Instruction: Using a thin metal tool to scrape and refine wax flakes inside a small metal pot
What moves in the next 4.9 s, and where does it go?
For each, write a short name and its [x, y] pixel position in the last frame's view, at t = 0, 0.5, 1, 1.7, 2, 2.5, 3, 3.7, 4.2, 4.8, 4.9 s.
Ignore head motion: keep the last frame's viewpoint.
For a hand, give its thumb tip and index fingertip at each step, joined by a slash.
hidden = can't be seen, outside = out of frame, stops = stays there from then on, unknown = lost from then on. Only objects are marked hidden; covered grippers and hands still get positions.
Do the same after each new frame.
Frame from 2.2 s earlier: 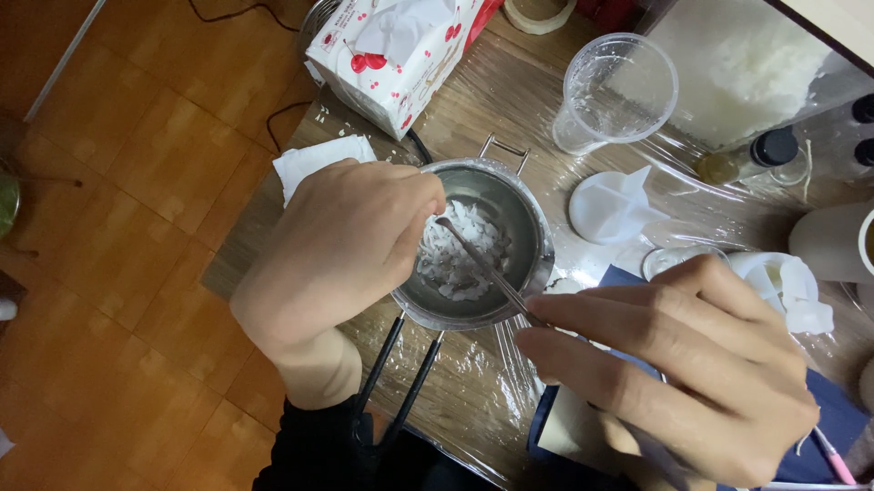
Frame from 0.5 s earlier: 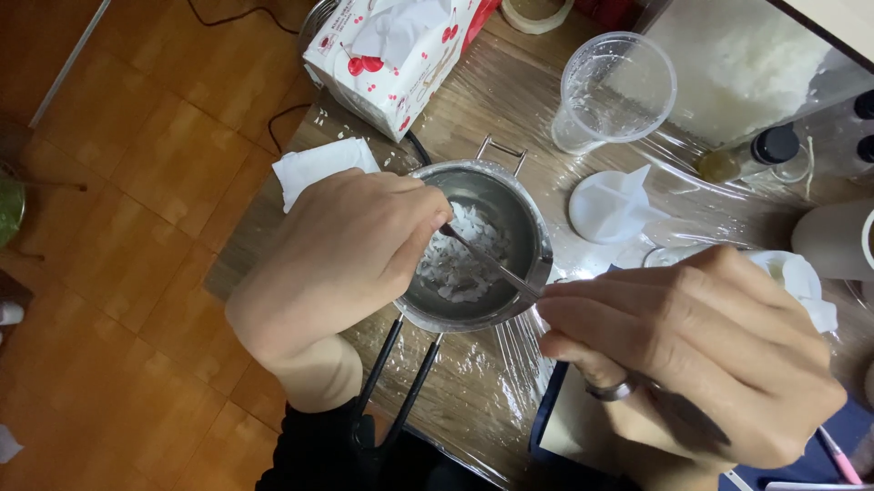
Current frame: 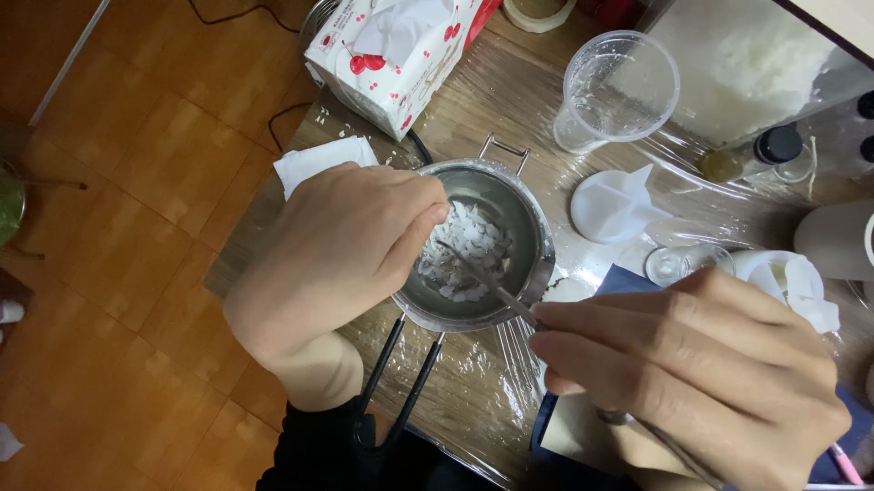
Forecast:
thin metal tool: [526, 315] [513, 302] [510, 314] [508, 305] [509, 305] [510, 314] [531, 320] [518, 272] [517, 281] [514, 275] [507, 268]
left hand: [425, 201]/[393, 241] [434, 198]/[386, 242] [432, 197]/[382, 242] [434, 197]/[385, 242] [434, 196]/[386, 240] [435, 197]/[386, 243] [450, 206]/[406, 252] [427, 181]/[439, 206] [446, 177]/[407, 227] [436, 179]/[396, 218] [435, 182]/[395, 215]
right hand: [578, 377]/[533, 356] [579, 384]/[518, 353] [584, 365]/[514, 360] [574, 371]/[504, 348] [576, 355]/[502, 346] [584, 370]/[511, 354] [540, 375]/[544, 347] [602, 288]/[534, 296] [577, 317]/[526, 301] [615, 303]/[521, 300] [578, 288]/[512, 293]

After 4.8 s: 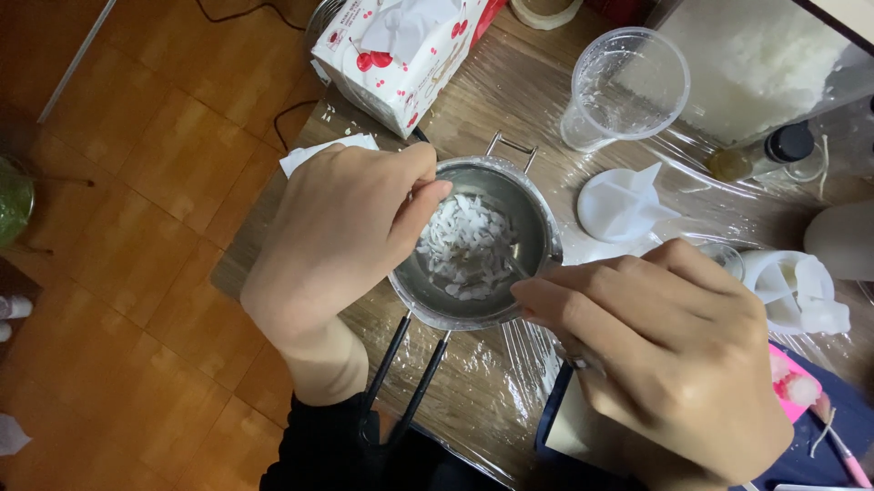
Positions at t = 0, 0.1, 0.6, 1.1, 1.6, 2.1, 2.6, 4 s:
thin metal tool: [520, 271] [514, 265] [517, 271] [512, 295] [514, 265] [506, 259] [477, 257] [505, 258]
left hand: [441, 176]/[402, 215] [441, 179]/[401, 211] [428, 186]/[400, 188] [415, 173]/[393, 187] [415, 175]/[400, 174] stops
right hand: [623, 300]/[527, 297] [585, 285]/[519, 290] [591, 304]/[526, 294] [562, 328]/[521, 321] [591, 293]/[521, 289] [589, 280]/[516, 283] [516, 282]/[485, 284] [578, 283]/[522, 286]

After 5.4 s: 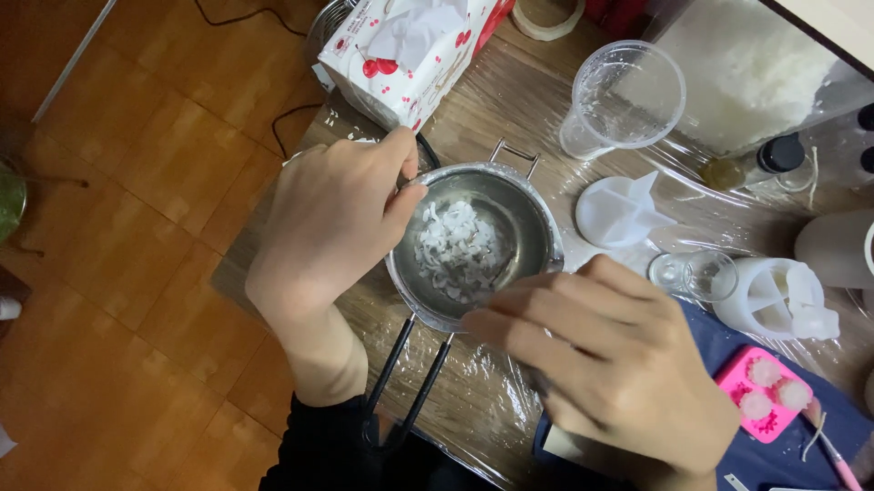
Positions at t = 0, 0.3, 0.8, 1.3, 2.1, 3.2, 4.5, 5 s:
thin metal tool: [471, 299] [480, 271] [471, 257] [464, 281] [461, 271] [477, 283] [490, 280] [496, 274]
right hand: [533, 337]/[472, 320] [512, 307]/[493, 301] [536, 315]/[480, 285] [509, 316]/[473, 303] [505, 312]/[468, 294] [517, 324]/[482, 306] [551, 321]/[507, 308] [572, 291]/[519, 300]

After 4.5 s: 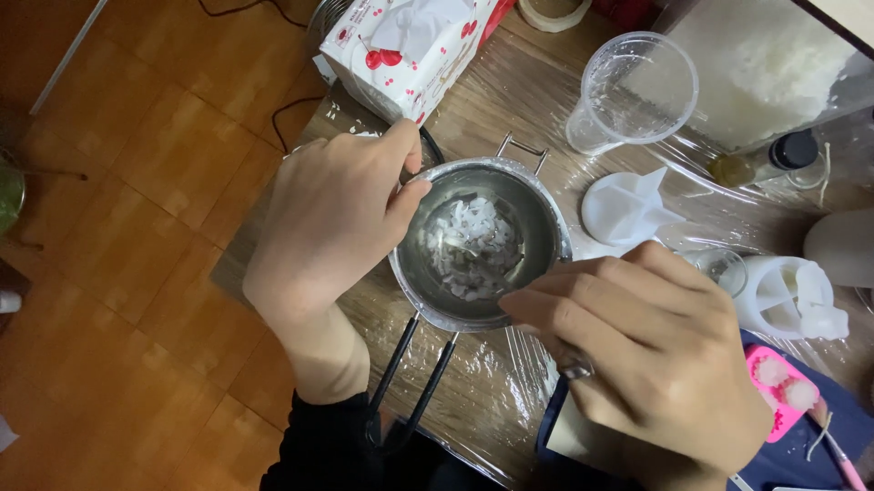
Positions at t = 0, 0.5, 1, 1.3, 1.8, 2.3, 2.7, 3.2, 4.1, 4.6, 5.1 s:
thin metal tool: [500, 282] [505, 276] [504, 282] [514, 295] [508, 293] [530, 265] [534, 257] [522, 283] [489, 255] [493, 263] [468, 284]
left hand: [425, 176]/[402, 178] [422, 178]/[405, 181] [422, 179]/[406, 181] [422, 180]/[406, 180] [422, 178]/[406, 182] [422, 180]/[402, 184] [421, 179]/[403, 185] [422, 180]/[404, 182] [426, 177]/[408, 180] [432, 171]/[410, 180] [570, 474]/[502, 320]
right hand: [564, 327]/[517, 311] [584, 294]/[528, 303] [559, 283]/[517, 279] [555, 317]/[531, 323] [553, 304]/[519, 298] [580, 284]/[547, 291] [579, 274]/[549, 285] [566, 304]/[542, 307] [543, 315]/[499, 285] [571, 289]/[509, 284] [496, 279]/[486, 276]

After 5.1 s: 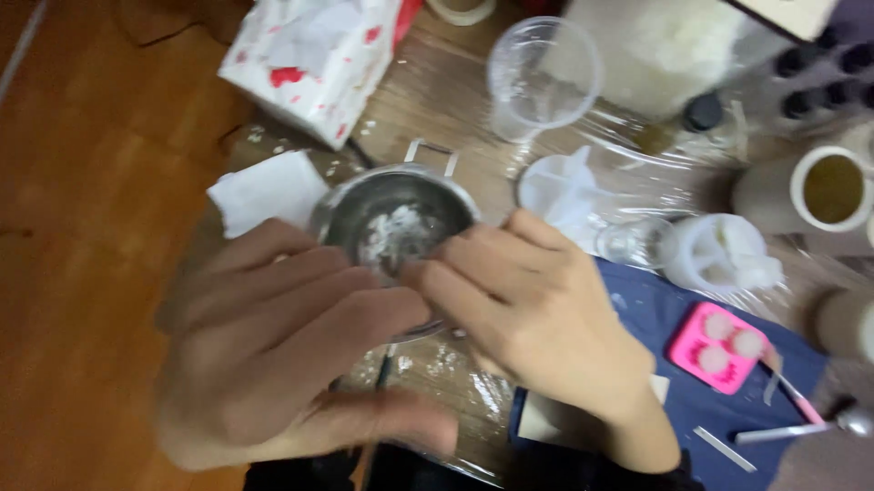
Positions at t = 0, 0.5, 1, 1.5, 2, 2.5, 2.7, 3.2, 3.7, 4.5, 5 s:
thin metal tool: [390, 285] [339, 319] hidden hidden hidden hidden hidden hidden hidden hidden hidden
left hand: [474, 442]/[415, 314] [398, 348]/[330, 364] [393, 326]/[335, 363] [359, 258]/[330, 337] [358, 253]/[326, 335] [352, 243]/[325, 327] [361, 246]/[323, 329] [352, 241]/[322, 322] [371, 262]/[304, 327] [335, 255]/[320, 312] [327, 256]/[329, 291]
right hand: [417, 278]/[414, 277] [379, 352]/[364, 273] [683, 358]/[680, 346] [693, 359]/[721, 328] [707, 359]/[747, 349] [712, 365]/[716, 348] [710, 365]/[714, 346] [653, 369]/[647, 343] [435, 289]/[469, 289] [449, 253]/[456, 261] [474, 285]/[456, 279]

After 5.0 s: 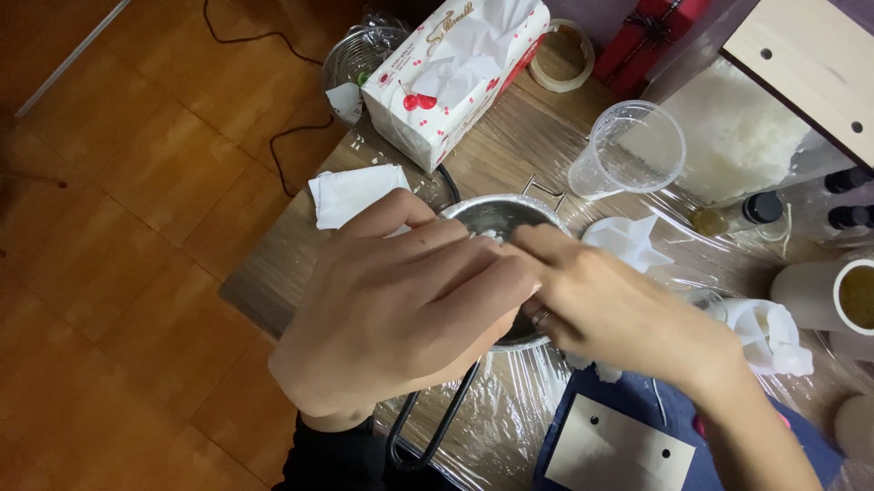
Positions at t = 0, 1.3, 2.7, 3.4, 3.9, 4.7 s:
thin metal tool: hidden [611, 303] hidden hidden [592, 311] [580, 299]
left hand: [508, 252]/[505, 282] [618, 318]/[617, 323] [501, 286]/[501, 247] [503, 266]/[502, 253] [509, 247]/[493, 235] [512, 250]/[494, 236]
right hand: [550, 306]/[539, 298] [574, 314]/[544, 309] [535, 313]/[503, 296] [533, 304]/[509, 298] [579, 265]/[557, 277] [544, 267]/[545, 270]

